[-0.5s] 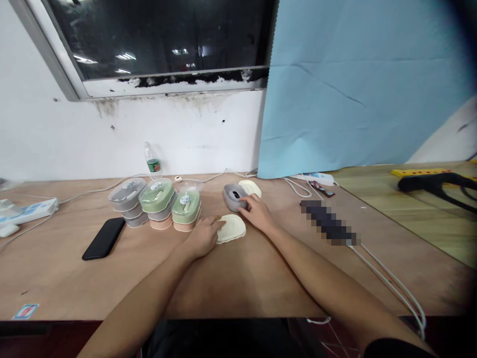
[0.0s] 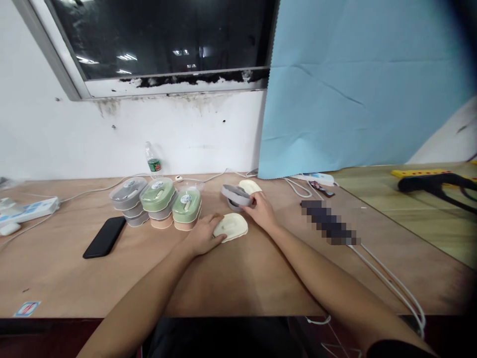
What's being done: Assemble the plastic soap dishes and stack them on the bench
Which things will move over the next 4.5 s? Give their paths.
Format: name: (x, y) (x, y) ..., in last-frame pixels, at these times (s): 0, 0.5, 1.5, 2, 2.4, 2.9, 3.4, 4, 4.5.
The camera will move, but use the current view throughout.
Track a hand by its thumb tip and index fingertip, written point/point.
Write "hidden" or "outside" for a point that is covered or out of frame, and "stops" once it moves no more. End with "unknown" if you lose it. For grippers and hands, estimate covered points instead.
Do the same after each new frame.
cream soap dish base: (232, 227) (230, 234) (230, 241) (229, 242) (229, 242) hidden hidden hidden hidden
grey slotted soap dish insert: (236, 196) (232, 213) (229, 228) stops
clear soap dish lid: hidden hidden hidden (195, 187) (215, 195) (229, 219) (229, 217) (231, 220) (231, 221)
left hand: (225, 237)/(225, 219) (226, 229)/(216, 202) (214, 228)/(216, 216) (213, 227)/(215, 215) (213, 227)/(215, 216) (225, 230)/(217, 201) (225, 234)/(216, 204) (226, 233)/(217, 210) (225, 235)/(218, 212)
right hand: (242, 205)/(250, 202) (242, 204)/(245, 215) (234, 195)/(238, 205) (208, 198)/(205, 195) (220, 194)/(220, 196) (244, 205)/(245, 206) (243, 203)/(242, 206) (238, 215)/(234, 212) (236, 220)/(231, 213)

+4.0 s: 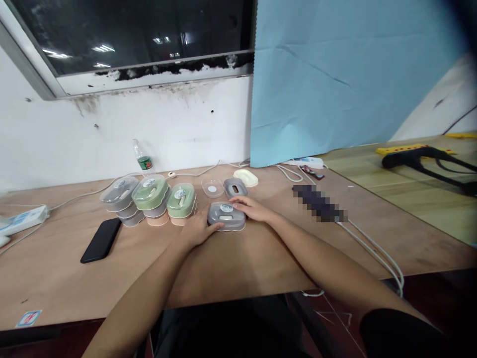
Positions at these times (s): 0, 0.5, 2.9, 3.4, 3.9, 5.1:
cream soap dish base: (246, 178) (246, 178) (246, 178) (246, 178) (246, 178) (236, 245)
grey slotted soap dish insert: (227, 218) (226, 218) (182, 191) (176, 195) stops
clear soap dish lid: (227, 210) (226, 211) (180, 184) (173, 188) stops
left hand: (222, 223)/(211, 202) (221, 225)/(213, 204) (229, 240)/(230, 231) unknown
right hand: (233, 205)/(229, 202) (231, 209)/(226, 203) (179, 205)/(191, 176) (178, 207)/(179, 181) (191, 201)/(197, 176) (238, 202)/(234, 196)

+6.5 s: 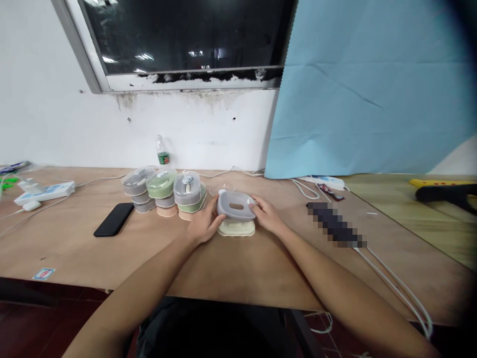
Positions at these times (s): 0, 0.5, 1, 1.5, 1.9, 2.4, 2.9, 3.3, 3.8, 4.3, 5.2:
grey slotted soap dish insert: (236, 206) (238, 221) (235, 218) (231, 219) (233, 219) (233, 220) (233, 220) (234, 219) stops
clear soap dish lid: (222, 190) (222, 190) (222, 190) (231, 191) (239, 203) (234, 205) (234, 213) stops
left hand: (224, 215)/(218, 195) (223, 217)/(219, 215) (222, 217)/(219, 211) (217, 217)/(217, 209) (226, 222)/(220, 209) (226, 223)/(220, 209) (228, 227)/(222, 204) (226, 225)/(221, 206) (227, 227)/(220, 208) (226, 225)/(220, 208) (223, 220)/(217, 216)
right hand: (251, 205)/(246, 197) (249, 214)/(244, 215) (245, 206)/(245, 201) (234, 203)/(236, 199) (248, 206)/(249, 202) (244, 209)/(246, 197) (241, 207)/(240, 209) (246, 200)/(249, 213) (243, 202)/(248, 212) (244, 202)/(252, 212) (239, 217)/(233, 205)

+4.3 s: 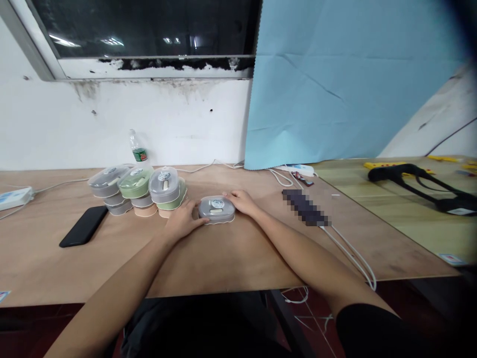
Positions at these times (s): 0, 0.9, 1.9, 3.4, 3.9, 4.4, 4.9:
grey slotted soap dish insert: (216, 212) (215, 209) (199, 205) (196, 202) (197, 202) (201, 202) (202, 201)
clear soap dish lid: (216, 205) (214, 203) (200, 198) (196, 196) (197, 196) (201, 195) (201, 195)
left hand: (208, 219)/(201, 202) (204, 214)/(198, 211) (210, 223)/(207, 222) (211, 227)/(210, 217) (213, 232)/(210, 223) (211, 228)/(210, 221) (211, 227)/(210, 220)
right hand: (224, 194)/(233, 203) (219, 209)/(213, 198) (218, 210)/(211, 194) (214, 207)/(210, 199) (203, 211)/(202, 193) (208, 210)/(207, 191) (209, 210)/(207, 191)

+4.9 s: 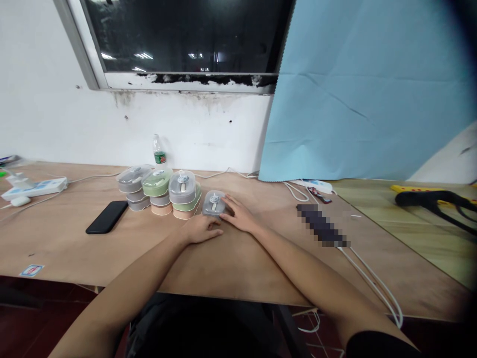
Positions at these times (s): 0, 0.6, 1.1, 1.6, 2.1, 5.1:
clear soap dish lid: (215, 200) (215, 199) (217, 199) (223, 196) (224, 199) (237, 191)
right hand: (221, 215)/(220, 197) (221, 215)/(222, 198) (222, 216)/(224, 195) (239, 195)/(235, 196) (227, 209)/(230, 195) (241, 200)/(242, 196)

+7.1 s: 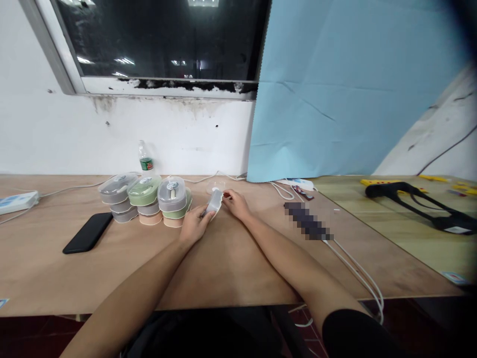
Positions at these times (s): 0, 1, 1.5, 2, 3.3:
cream soap dish base: hidden (235, 208) (243, 190) (226, 190) (226, 190)
grey slotted soap dish insert: (215, 202) (222, 206) (225, 210) (226, 211) (247, 191)
left hand: (213, 212)/(214, 208) (220, 220)/(222, 214) (222, 223)/(224, 217) (222, 224)/(224, 218) (215, 219)/(218, 213)
right hand: (223, 199)/(222, 195) (240, 200)/(236, 197) (244, 197)/(245, 199) (233, 205)/(227, 197) (254, 190)/(255, 191)

